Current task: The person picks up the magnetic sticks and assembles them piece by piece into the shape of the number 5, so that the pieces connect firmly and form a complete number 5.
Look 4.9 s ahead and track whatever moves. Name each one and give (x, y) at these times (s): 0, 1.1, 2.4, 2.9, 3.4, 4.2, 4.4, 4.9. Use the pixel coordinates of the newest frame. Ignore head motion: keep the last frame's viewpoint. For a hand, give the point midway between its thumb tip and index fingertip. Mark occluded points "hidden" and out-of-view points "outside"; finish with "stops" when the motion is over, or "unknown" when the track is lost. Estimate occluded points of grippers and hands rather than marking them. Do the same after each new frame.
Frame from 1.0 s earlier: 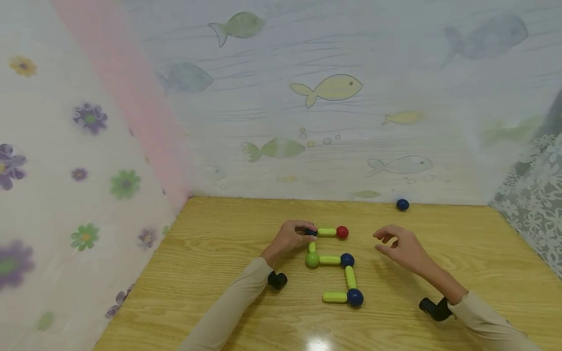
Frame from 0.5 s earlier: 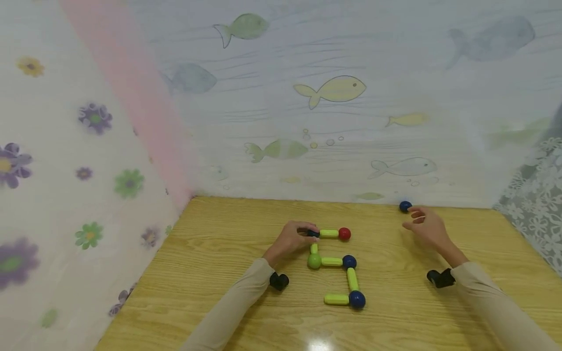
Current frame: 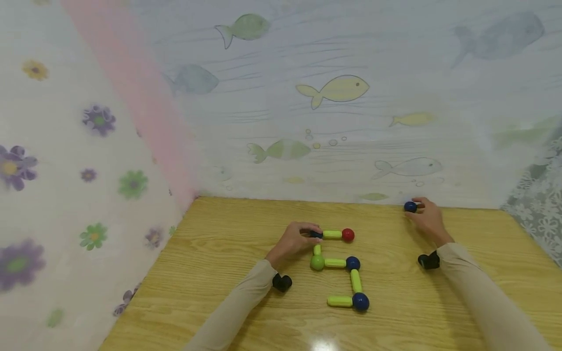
blue magnetic ball: (410, 207) (385, 229) (333, 276) (321, 291) (320, 297) stops
right hand: (406, 206) (381, 227) (327, 275) (315, 292) (316, 299) (330, 298) (340, 301) (341, 302)

